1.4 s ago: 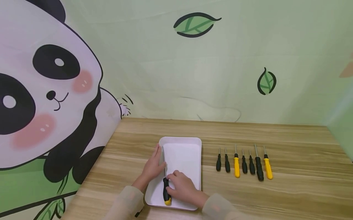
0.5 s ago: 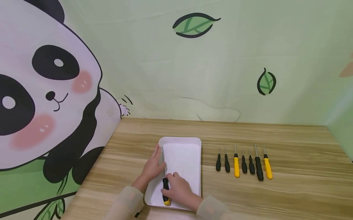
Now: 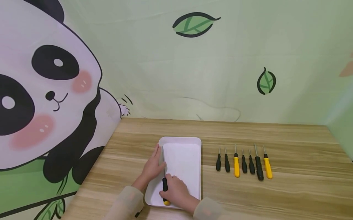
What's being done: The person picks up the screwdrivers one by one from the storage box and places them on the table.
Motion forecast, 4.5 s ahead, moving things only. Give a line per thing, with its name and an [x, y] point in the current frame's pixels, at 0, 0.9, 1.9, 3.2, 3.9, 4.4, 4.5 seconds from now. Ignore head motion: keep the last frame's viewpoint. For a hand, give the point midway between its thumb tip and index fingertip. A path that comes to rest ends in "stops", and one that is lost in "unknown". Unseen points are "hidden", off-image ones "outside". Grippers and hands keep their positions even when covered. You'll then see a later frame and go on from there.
long screwdriver with black and yellow handle: [165, 182] [170, 181] [172, 177] [180, 170] [187, 164] [193, 161] [195, 160]
right hand: [162, 180] [168, 180] [170, 175] [178, 169] [185, 163] [191, 160] [192, 159]

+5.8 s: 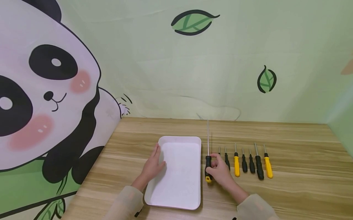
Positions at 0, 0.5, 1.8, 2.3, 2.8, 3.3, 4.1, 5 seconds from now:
long screwdriver with black and yellow handle: [208, 159] [210, 162] [210, 167] stops
right hand: [204, 158] [205, 160] [204, 164] stops

